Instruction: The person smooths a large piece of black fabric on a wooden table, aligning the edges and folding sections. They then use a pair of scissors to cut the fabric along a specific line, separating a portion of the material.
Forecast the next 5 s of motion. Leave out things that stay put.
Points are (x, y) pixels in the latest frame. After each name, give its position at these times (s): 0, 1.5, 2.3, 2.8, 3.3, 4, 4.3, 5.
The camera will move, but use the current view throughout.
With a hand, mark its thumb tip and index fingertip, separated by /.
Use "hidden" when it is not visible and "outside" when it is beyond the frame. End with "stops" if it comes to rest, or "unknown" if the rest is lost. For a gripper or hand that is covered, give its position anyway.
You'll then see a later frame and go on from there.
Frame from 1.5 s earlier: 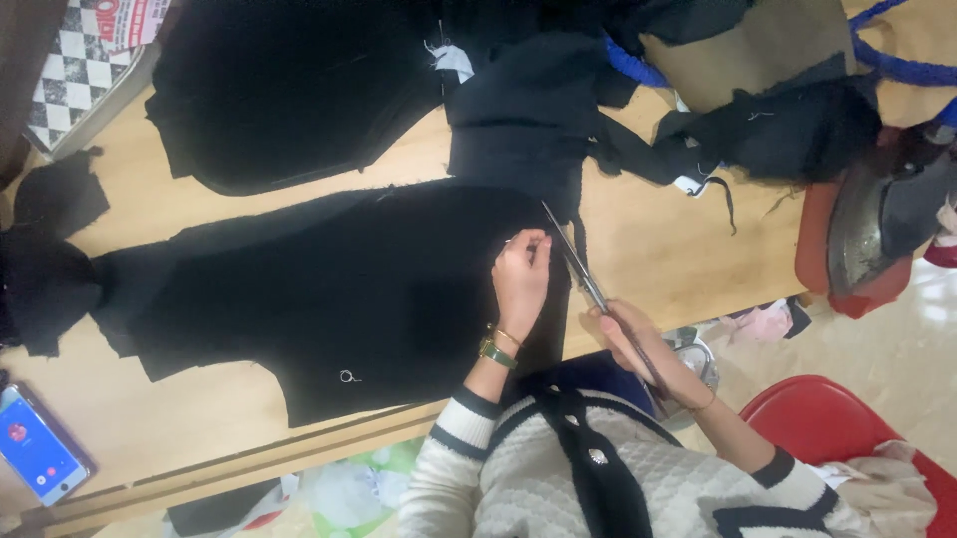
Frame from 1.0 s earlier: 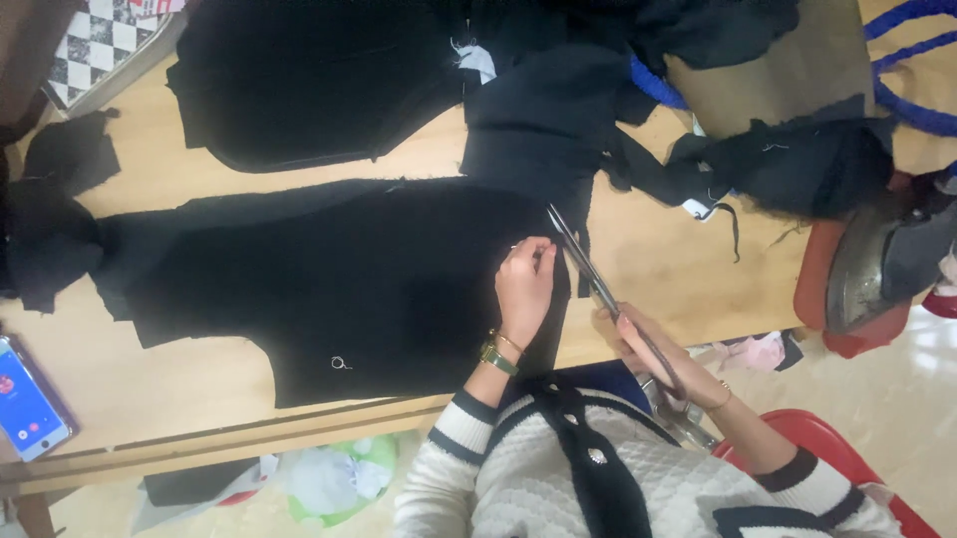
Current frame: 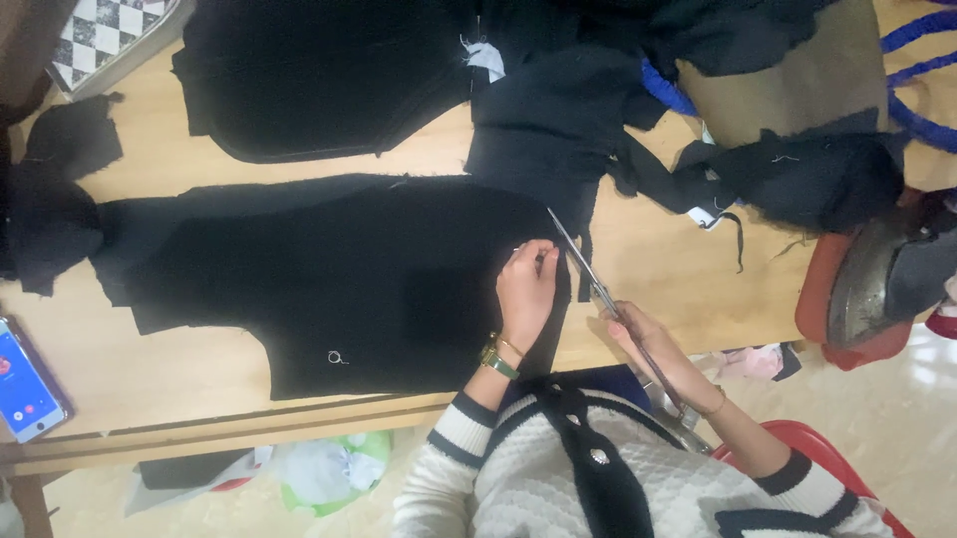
large tailor's scissors: (610, 305) (625, 250) (615, 227) (613, 226) (614, 224) (600, 213) (580, 212) (578, 214)
left hand: (553, 254)/(554, 249) (551, 253)/(552, 250) (509, 216)/(484, 190) (511, 217)/(485, 189) (554, 226)/(525, 225) (524, 229)/(518, 228) stops
right hand: (607, 319)/(596, 310) (635, 259)/(635, 278) (634, 227)/(638, 254) (631, 225)/(619, 253) (630, 229)/(624, 254) (631, 216)/(597, 213) (604, 226)/(580, 217) (590, 207)/(588, 240)

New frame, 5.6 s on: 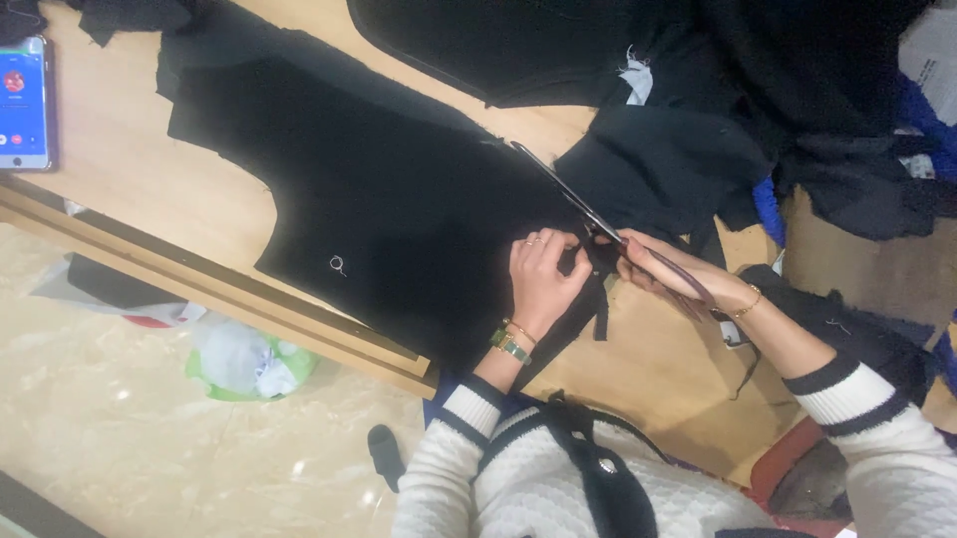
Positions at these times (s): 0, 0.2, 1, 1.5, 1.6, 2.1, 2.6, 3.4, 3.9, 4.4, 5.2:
large tailor's scissors: (610, 232) (607, 228) (603, 220) (597, 220) (595, 219) (612, 202) (645, 181) (671, 236) (671, 372) (664, 408) (661, 406)
black fabric offcut: (658, 164) (658, 164) (658, 164) (658, 164) (658, 164) (667, 159) (678, 144) (671, 173) (660, 172) stops
left hand: (581, 252)/(577, 248) (580, 253)/(578, 248) (582, 253)/(579, 248) (582, 252)/(579, 247) (583, 251)/(579, 246) (588, 251)/(579, 245) (576, 309)/(571, 283) (596, 327)/(590, 308) (580, 309)/(582, 310) (519, 282)/(523, 279) (603, 294)/(599, 287)
right hand: (616, 237)/(598, 257) (620, 236)/(612, 268) (604, 227)/(600, 218) (603, 224)/(584, 231) (601, 227)/(590, 242) (602, 223)/(615, 213) (660, 221)/(669, 180) (678, 270)/(681, 236) (682, 405)/(665, 377) (680, 443)/(643, 422) (689, 429)/(634, 429)

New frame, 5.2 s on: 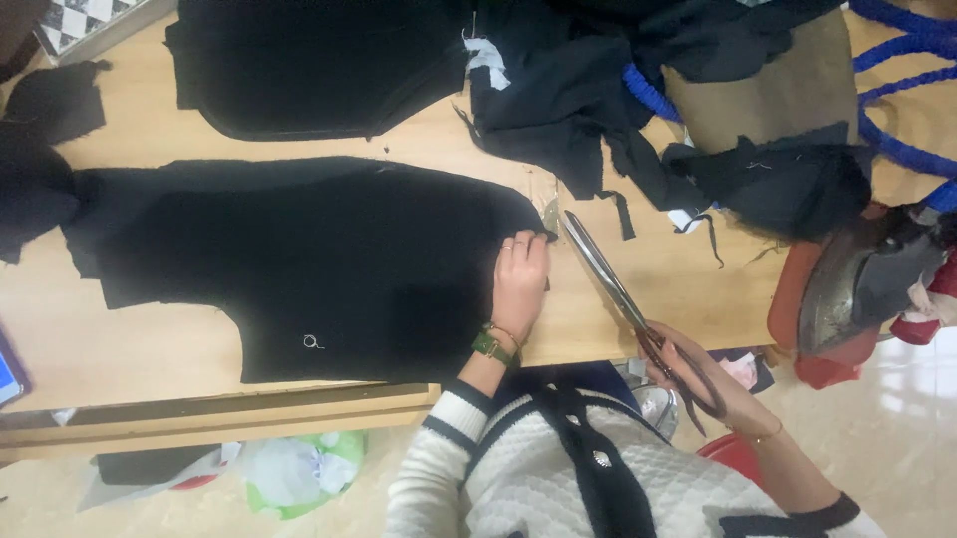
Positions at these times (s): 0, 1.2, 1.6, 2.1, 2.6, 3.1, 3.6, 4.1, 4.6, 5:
large tailor's scissors: (636, 317) (613, 272) (611, 270) (610, 251) (615, 236) (615, 237) (635, 298) (629, 338) (584, 250) (580, 164)
left hand: (550, 248)/(544, 243) (538, 246)/(539, 241) (537, 246)/(538, 241) (537, 248)/(538, 244) (538, 250)/(539, 244) (539, 249)/(538, 243) (565, 271)/(562, 258) (489, 282)/(474, 261) (526, 258)/(503, 222) (529, 268)/(510, 240)
right hand: (664, 324)/(628, 349) (624, 293)/(606, 272) (617, 290)/(596, 281) (633, 263)/(607, 266) (636, 250)/(616, 238) (624, 246)/(629, 270) (649, 317)/(626, 352) (633, 362)/(616, 346) (597, 308)/(602, 259) (584, 200)/(585, 150)

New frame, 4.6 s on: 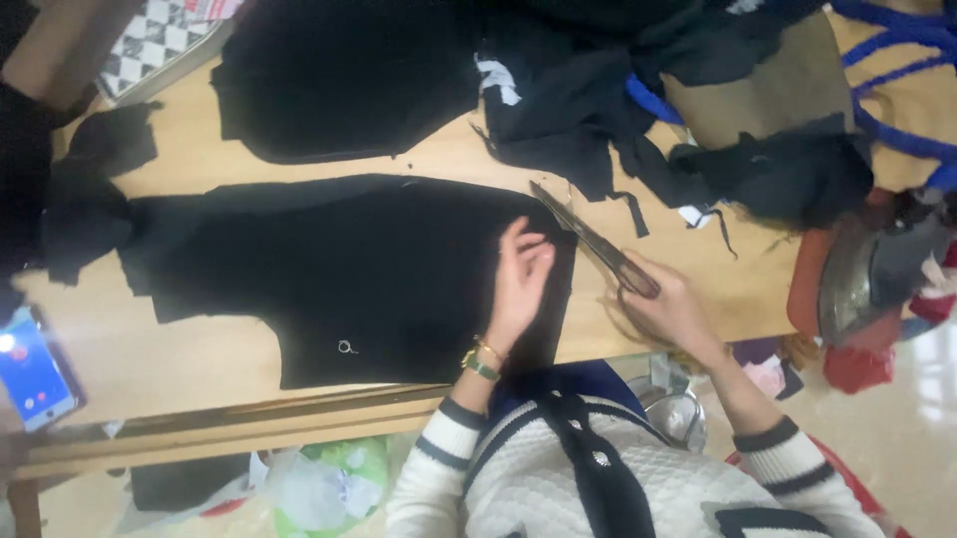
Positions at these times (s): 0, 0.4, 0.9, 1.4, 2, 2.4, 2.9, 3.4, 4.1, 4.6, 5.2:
large tailor's scissors: (601, 248) (590, 169) (570, 140) (584, 159) stops
large black fabric panel with pin: (363, 276) (363, 276) (363, 276) (363, 276) (363, 276) (363, 276) (363, 276) (363, 276) (356, 288) (349, 259) (361, 255)
rounded black fabric panel: (347, 78) (347, 78) (347, 78) (347, 78) (369, 28) (377, 16) stops
left hand: (547, 255)/(523, 223) (551, 264)/(531, 239) (539, 262)/(496, 235) (536, 263)/(494, 235) (532, 263)/(492, 235) (532, 267)/(497, 245) (526, 276)/(494, 253) (525, 281)/(487, 250) (510, 301)/(487, 277) (431, 385)/(434, 337) (394, 342)/(372, 314)
right hand: (618, 300)/(619, 253) (598, 200)/(596, 154) (573, 153)/(567, 120) (462, 148)/(459, 134) (366, 55)/(362, 51) (270, 243)/(245, 234) (251, 235)/(222, 225) (281, 144)/(267, 131) (228, 213)/(215, 167) (358, 127)/(365, 103) (455, 131)/(461, 125)

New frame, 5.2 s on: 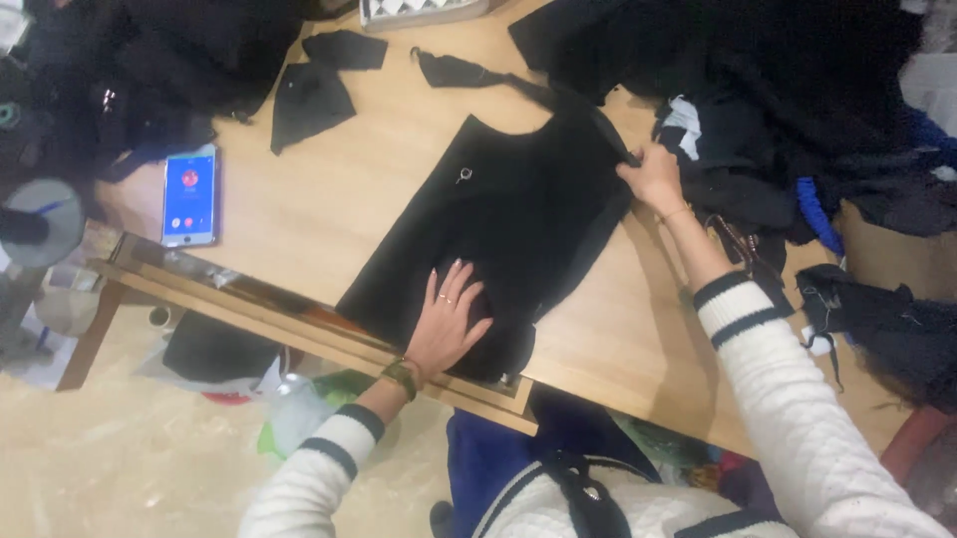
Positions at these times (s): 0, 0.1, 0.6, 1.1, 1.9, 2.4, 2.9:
large black fabric panel with pin: (493, 232) (495, 226) (505, 196) (505, 215) (505, 219) (554, 234) (540, 233)
left hand: (491, 318)/(483, 285) (488, 313)/(487, 268) (411, 218)/(453, 203) (411, 240)/(437, 207) (575, 310)/(606, 278) (633, 320)/(660, 284) (603, 317)/(628, 283)
right hand: (623, 165)/(629, 163) (633, 177)/(641, 174) (637, 255)/(654, 261) (640, 341)/(651, 343) (704, 260)/(715, 259) (837, 433)/(873, 432) (806, 366)/(826, 358)

